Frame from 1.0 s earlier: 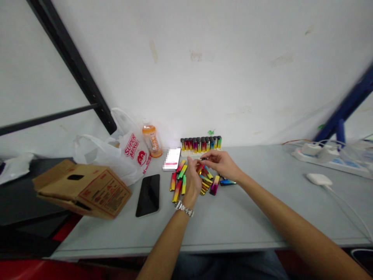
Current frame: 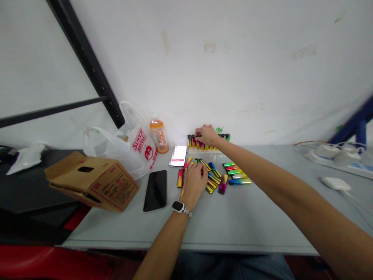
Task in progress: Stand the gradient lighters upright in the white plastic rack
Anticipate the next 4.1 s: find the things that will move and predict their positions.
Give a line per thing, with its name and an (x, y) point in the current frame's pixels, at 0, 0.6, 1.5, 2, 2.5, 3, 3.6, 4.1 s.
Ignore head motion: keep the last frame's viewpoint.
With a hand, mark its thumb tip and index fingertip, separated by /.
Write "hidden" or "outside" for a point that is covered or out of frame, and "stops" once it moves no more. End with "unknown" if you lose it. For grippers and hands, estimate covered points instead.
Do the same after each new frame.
blue and gold gradient lighter: (214, 170) (214, 170) (222, 153) (217, 161) (219, 161) (216, 162) (221, 159) (216, 156)
left hand: (205, 166)/(207, 174) (202, 168)/(206, 172) (227, 151)/(225, 156) (223, 155)/(220, 168) (225, 156)/(221, 169) (220, 158)/(219, 168) (216, 155)/(222, 166) (208, 157)/(211, 152)
right hand: (196, 138)/(196, 137) (201, 144)/(200, 142) (222, 158)/(221, 161) (227, 159)/(225, 162) (226, 160)/(225, 164) (225, 161)/(224, 165) (224, 157)/(226, 163) (214, 153)/(214, 153)

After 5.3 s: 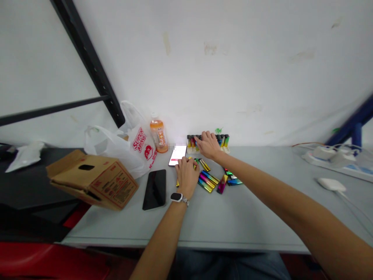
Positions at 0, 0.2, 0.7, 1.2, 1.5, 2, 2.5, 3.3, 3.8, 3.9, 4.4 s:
green and yellow gradient lighter: (205, 165) (205, 165) (207, 156) (228, 153) (231, 157) (230, 157) (229, 158) (234, 140) (230, 142) (231, 142) (232, 140)
left hand: (196, 165)/(196, 166) (197, 165)/(196, 165) (199, 163)/(197, 165) (215, 155)/(215, 159) (217, 161)/(216, 166) (219, 162)/(218, 167) (219, 162)/(219, 167) (223, 165)/(220, 170) stops
right hand: (198, 143)/(196, 138) (200, 146)/(197, 139) (205, 159)/(209, 161) (223, 151)/(221, 155) (224, 153)/(227, 165) (223, 154)/(225, 166) (223, 156)/(224, 165) (230, 142)/(229, 138) (227, 139)/(225, 138) (226, 139)/(224, 137) (231, 157)/(227, 153)

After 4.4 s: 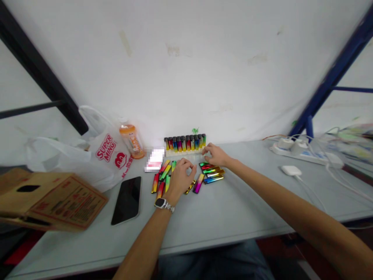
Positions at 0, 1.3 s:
right hand: (205, 157)/(202, 153) (195, 156)/(198, 166)

